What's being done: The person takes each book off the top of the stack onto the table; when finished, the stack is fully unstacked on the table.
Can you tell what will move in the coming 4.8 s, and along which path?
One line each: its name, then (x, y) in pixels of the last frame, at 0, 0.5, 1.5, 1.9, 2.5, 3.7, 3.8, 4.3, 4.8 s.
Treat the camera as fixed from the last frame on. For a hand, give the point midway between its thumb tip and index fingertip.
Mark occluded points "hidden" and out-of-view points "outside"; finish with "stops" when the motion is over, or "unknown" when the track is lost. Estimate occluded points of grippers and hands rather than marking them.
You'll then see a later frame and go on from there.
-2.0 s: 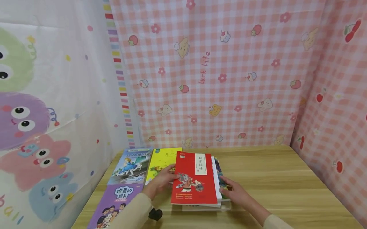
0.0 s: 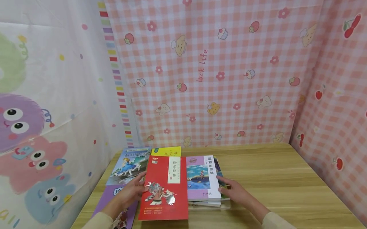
red book with white title label: (166, 186) (157, 198) (157, 208) stops
left hand: (150, 175) (142, 185) (142, 200) (143, 205) (143, 202) (146, 187) (148, 186) (162, 180) (178, 176)

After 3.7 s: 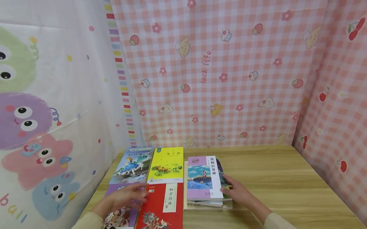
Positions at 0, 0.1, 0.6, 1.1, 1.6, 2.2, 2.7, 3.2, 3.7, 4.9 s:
lilac book with whale and sea cover: (204, 177) (204, 177) (204, 177) (204, 177) (203, 177) (208, 176) (211, 175) (215, 176) (227, 171) (242, 160)
left hand: (148, 186) (151, 185) (164, 179) (180, 175) (187, 176) (192, 175) (195, 176) stops
right hand: (219, 178) (219, 178) (220, 176) (220, 175) (220, 175) (222, 176) (224, 175) (229, 177) (240, 171) (250, 163)

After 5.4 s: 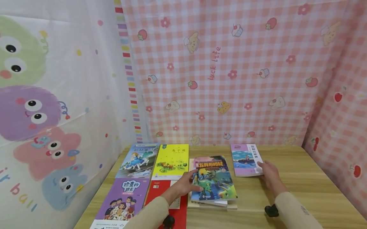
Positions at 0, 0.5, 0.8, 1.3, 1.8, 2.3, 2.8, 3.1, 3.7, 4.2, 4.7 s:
dark green comic book with orange title: (213, 177) (213, 177) (213, 177) (213, 177) (213, 177) (213, 180) (212, 180) (215, 179) (227, 173) (239, 166) (251, 165)

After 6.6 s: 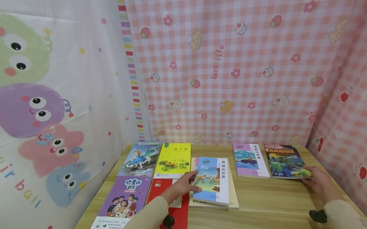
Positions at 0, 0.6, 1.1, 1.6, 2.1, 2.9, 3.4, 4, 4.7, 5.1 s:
light blue book with field cover: (212, 180) (212, 180) (212, 180) (212, 180) (212, 180) (216, 180) (217, 181) (228, 184) (243, 187) (250, 191)

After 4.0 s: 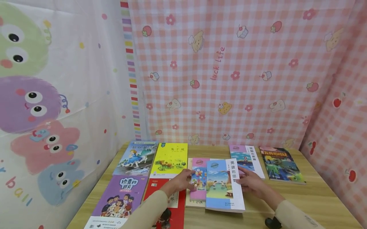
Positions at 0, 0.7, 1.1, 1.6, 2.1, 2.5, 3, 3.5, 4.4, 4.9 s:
light blue book with field cover: (224, 184) (239, 188) (246, 192) (255, 200) (257, 203) (257, 202) (255, 205) stops
pink book with colorful picture: (200, 178) (200, 178) (200, 178) (200, 178) (200, 178) (200, 178) (200, 178) (200, 178) (209, 178) (205, 176)
right hand: (233, 170) (247, 172) (253, 176) (262, 184) (264, 188) (264, 186) (263, 175) (241, 168) (222, 167) (222, 167)

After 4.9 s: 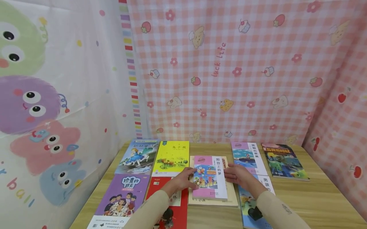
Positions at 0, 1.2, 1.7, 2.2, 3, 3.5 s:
pink book with colorful picture: (209, 177) (209, 176) (210, 175) (212, 174) (226, 174) (237, 175)
left hand: (197, 175) (197, 175) (197, 175) (197, 174) (204, 180) (206, 184)
right hand: (224, 165) (222, 164) (219, 166) (221, 165) (235, 163) (246, 163)

